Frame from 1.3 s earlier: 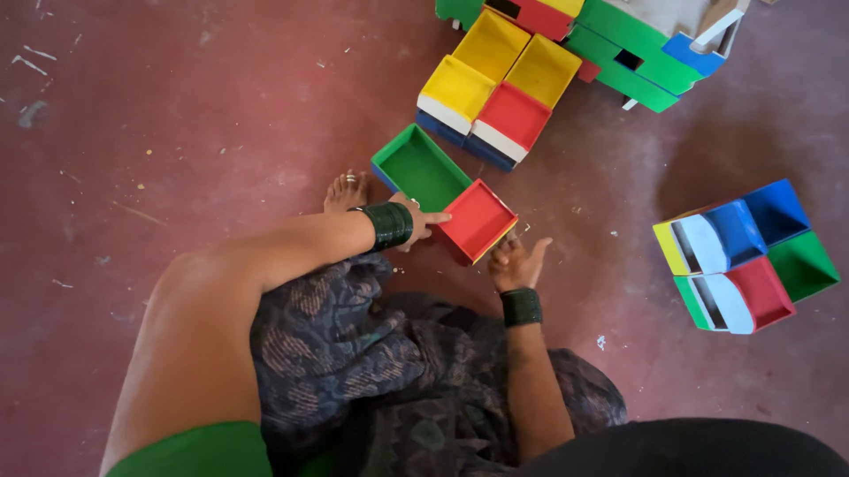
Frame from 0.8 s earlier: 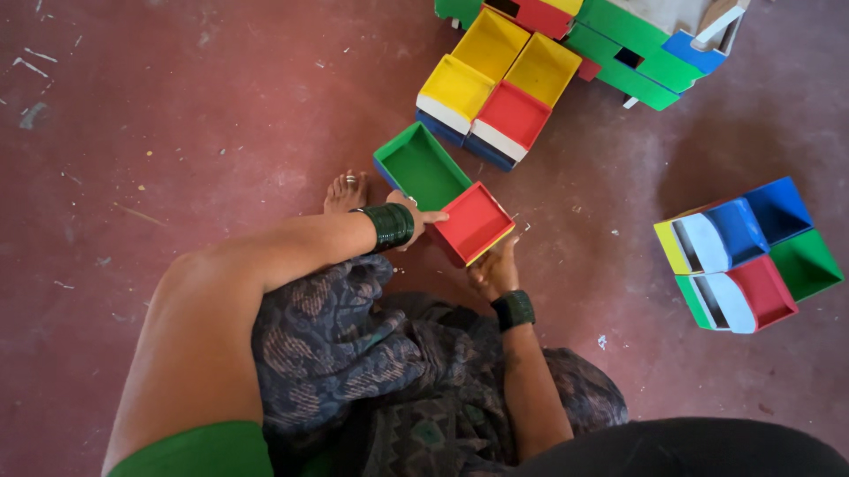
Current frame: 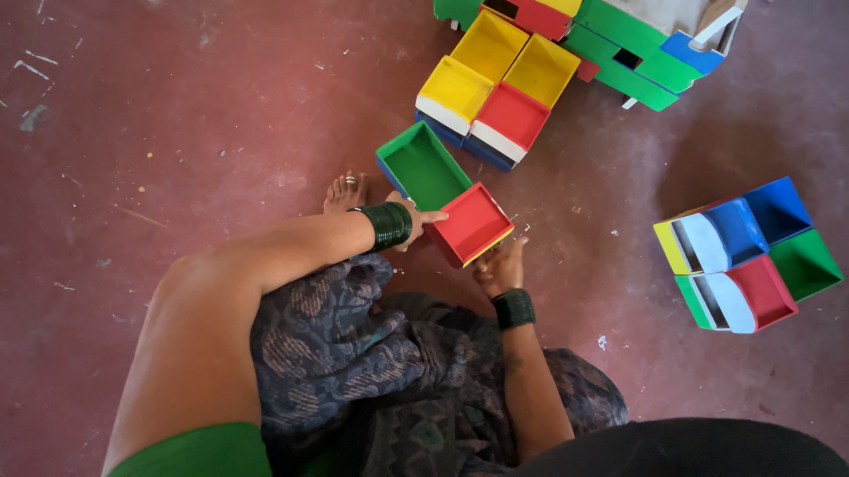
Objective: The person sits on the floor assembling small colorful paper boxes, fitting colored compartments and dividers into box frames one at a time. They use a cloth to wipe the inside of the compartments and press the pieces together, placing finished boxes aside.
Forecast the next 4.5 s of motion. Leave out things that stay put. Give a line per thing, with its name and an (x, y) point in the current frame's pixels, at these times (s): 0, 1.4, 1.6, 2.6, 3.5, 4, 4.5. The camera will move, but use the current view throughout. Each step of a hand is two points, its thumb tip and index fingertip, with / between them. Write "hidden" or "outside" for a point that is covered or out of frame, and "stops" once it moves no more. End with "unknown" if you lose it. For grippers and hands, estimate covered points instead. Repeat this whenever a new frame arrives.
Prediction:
green, red and blue truck-shaped box: (444, 193) (437, 191) (435, 185) (410, 199) (365, 155) (312, 140) (288, 186)
small off-white cloth: hidden (498, 237) (451, 236) (447, 240) (414, 200) (399, 174) (397, 235)
left hand: (398, 250)/(427, 233) (405, 209)/(421, 192) (401, 206)/(418, 186) (358, 171)/(334, 115) (300, 134)/(274, 73) (257, 130)/(236, 36) (234, 169)/(221, 72)
right hand: (531, 223)/(476, 225) (490, 226)/(499, 228) (450, 244)/(457, 236) (459, 254)/(496, 210) (406, 215)/(428, 190) (390, 194)/(387, 162) (403, 237)/(404, 223)

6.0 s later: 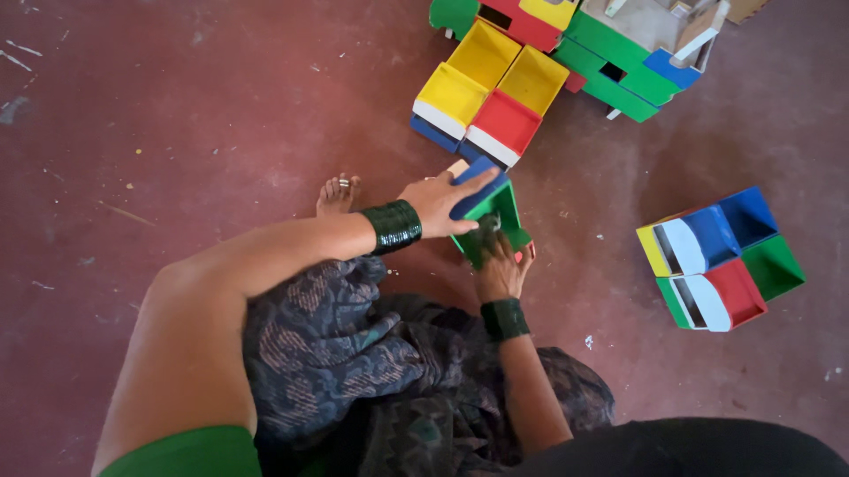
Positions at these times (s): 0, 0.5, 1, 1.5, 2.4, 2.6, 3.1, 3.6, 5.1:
green, red and blue truck-shaped box: (488, 215) (492, 217) (486, 212) (487, 208) (484, 215) (483, 217) (471, 224) (463, 233) (467, 238)
small off-white cloth: (490, 227) (482, 237) (500, 222) (480, 241) (479, 216) (489, 213) (481, 213) (454, 244) hidden
left hand: (477, 227)/(499, 165) (481, 232)/(509, 173) (476, 222)/(504, 163) (472, 218)/(495, 158) (472, 232)/(495, 177) (471, 234)/(492, 177) (461, 242)/(481, 181) (451, 252)/(472, 194) (454, 257)/(474, 201)
right hand: (485, 256)/(482, 239) (467, 258)/(465, 234) (497, 253)/(499, 229) (480, 262)/(481, 247) (467, 216)/(473, 206) (491, 209)/(500, 199) (455, 229)/(465, 209) (449, 234)/(462, 208) (446, 241)/(453, 227)

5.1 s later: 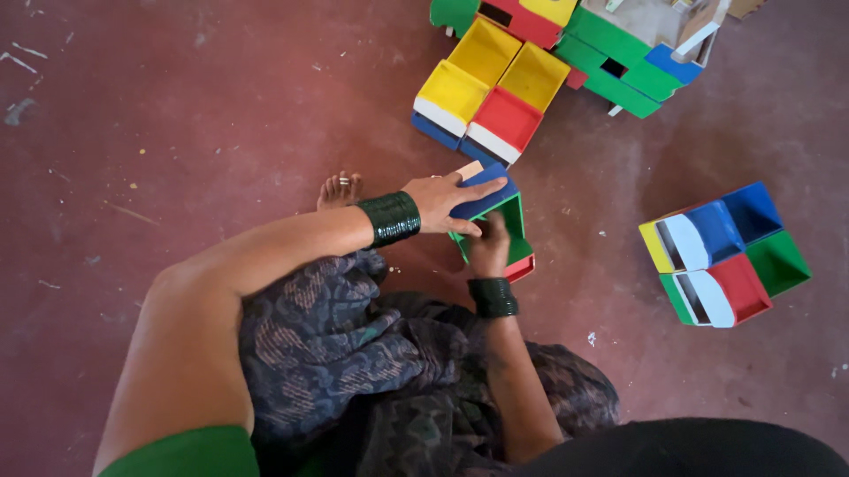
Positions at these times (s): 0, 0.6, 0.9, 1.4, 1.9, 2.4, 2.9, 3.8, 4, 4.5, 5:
green, red and blue truck-shaped box: (492, 217) (489, 208) (478, 218) (483, 216) (472, 211) (460, 221) (467, 210) (470, 220) (468, 222) (477, 224) (469, 228)
small off-white cloth: hidden (521, 188) (512, 230) (545, 228) (484, 266) (518, 249) (509, 270) (518, 265) (488, 280) (515, 258) (522, 228)
left hand: (477, 236)/(502, 179) (478, 218)/(502, 159) (468, 225)/(488, 166) (467, 220)/(486, 162) (454, 215)/(466, 157) (440, 221)/(455, 164) (442, 208)/(456, 150) (433, 261)/(487, 181) (430, 261)/(488, 189) (423, 222)/(465, 198) (445, 234)/(440, 185)
right hand: (469, 222)/(477, 208) (523, 207)/(524, 193) (518, 237)/(511, 224) (547, 233)/(547, 223) (491, 271)/(491, 260) (515, 245)/(522, 238) (509, 247)/(506, 246) (519, 258)/(524, 243) (482, 274)/(492, 254) (518, 244)/(519, 241) (528, 228)/(534, 220)

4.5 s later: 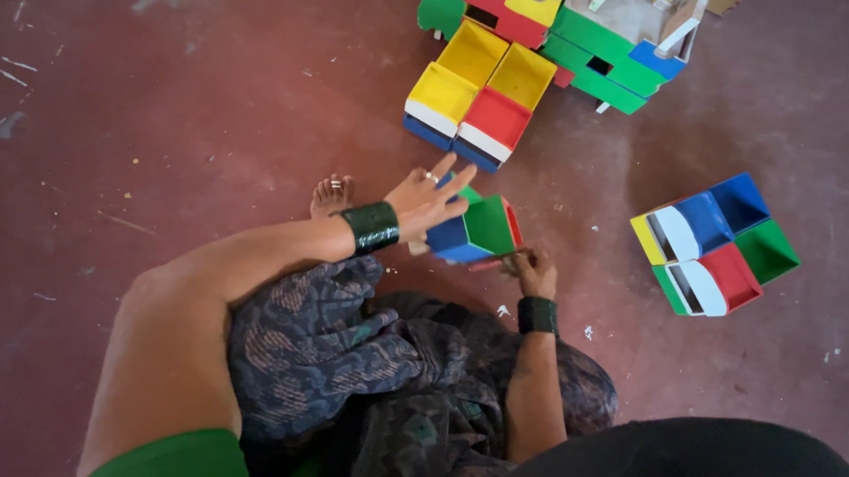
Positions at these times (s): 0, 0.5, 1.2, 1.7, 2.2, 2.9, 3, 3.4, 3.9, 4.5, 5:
green, red and blue truck-shaped box: (474, 229) (466, 234) (457, 230) (458, 224) (458, 213) (457, 200) (456, 200) (456, 203) (457, 199) (451, 198) (448, 201)
small off-white cloth: (513, 262) (519, 233) (503, 249) (522, 242) (497, 237) (466, 242) (472, 219) (451, 242) (477, 223) (500, 224) (469, 261)
left hand: (420, 228)/(461, 204) (441, 241)/(436, 191) (435, 237)/(424, 186) (437, 233)/(419, 182) (442, 216)/(407, 179) (440, 201)/(400, 171) (439, 199)/(398, 170) (437, 198)/(395, 171) (437, 196)/(397, 168) (431, 193)/(391, 165) (426, 192)/(386, 168)
right hand: (516, 249)/(517, 245) (526, 232)/(532, 224) (500, 244)/(506, 239) (530, 240)/(540, 233) (495, 247)/(509, 228) (455, 246)/(463, 225) (470, 239)/(478, 213) (432, 265)/(436, 232) (465, 247)/(482, 215) (520, 215)/(519, 209) (480, 247)/(478, 246)

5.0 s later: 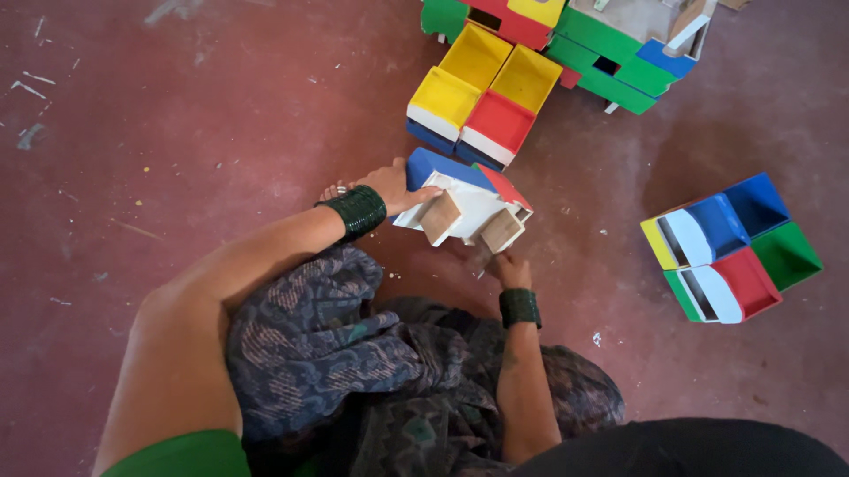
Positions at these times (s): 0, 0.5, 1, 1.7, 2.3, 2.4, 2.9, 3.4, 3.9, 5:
green, red and blue truck-shaped box: (462, 199) (462, 202) (464, 205) (467, 210) (467, 218) (468, 219) (466, 243) (475, 242) (472, 243) (481, 244)
small off-white cloth: (483, 258) (450, 249) (457, 251) (443, 212) (426, 239) (416, 253) (538, 250) (503, 231) (519, 242) (513, 257)
left hand: (439, 190)/(399, 168) (441, 197)/(402, 172) (442, 199)/(403, 176) (440, 200)/(405, 183) (441, 205)/(407, 191) (442, 206)/(409, 190) (441, 244)/(423, 206) (447, 248)/(432, 207) (444, 248)/(429, 207) (478, 252)/(470, 218)
right hand: (494, 244)/(492, 244) (487, 245)/(482, 224) (439, 255)/(449, 232) (437, 233)/(455, 191) (401, 288)/(409, 257) (404, 302)/(405, 275) (522, 267)/(537, 238) (482, 257)/(497, 226) (509, 252)/(516, 233) (484, 277)/(494, 258)

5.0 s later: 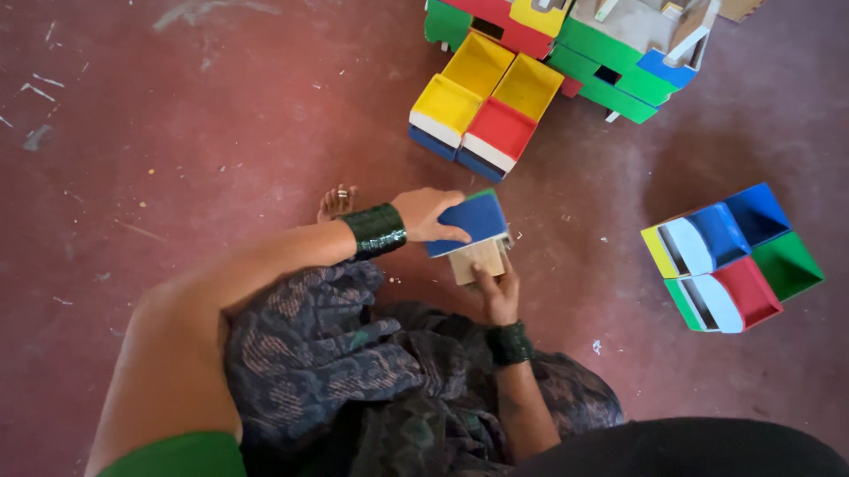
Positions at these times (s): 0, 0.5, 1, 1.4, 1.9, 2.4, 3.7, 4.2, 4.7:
green, red and blue truck-shaped box: (471, 232) (477, 227) (478, 223) (472, 227) (476, 218) (477, 224) (499, 221) (491, 210) (490, 205)
small off-white cloth: (505, 242) (521, 247) (536, 251) (498, 190) (463, 284) (479, 279) (523, 261) (509, 237) (517, 246)
left hand: (468, 240)/(456, 206) (466, 236)/(467, 195) (464, 224)/(469, 190) (467, 214)/(481, 196) (465, 202)/(477, 173) (462, 205)/(503, 172) (467, 246)/(503, 211) (457, 235)/(486, 194) (449, 222)/(480, 181)
right hand: (477, 266)/(486, 245) (494, 256)/(502, 246) (550, 244)/(549, 230) (502, 200)/(499, 187) (468, 280)/(465, 266) (500, 267)/(498, 243) (536, 245)/(545, 234) (503, 239)/(509, 230) (518, 231)/(521, 223)

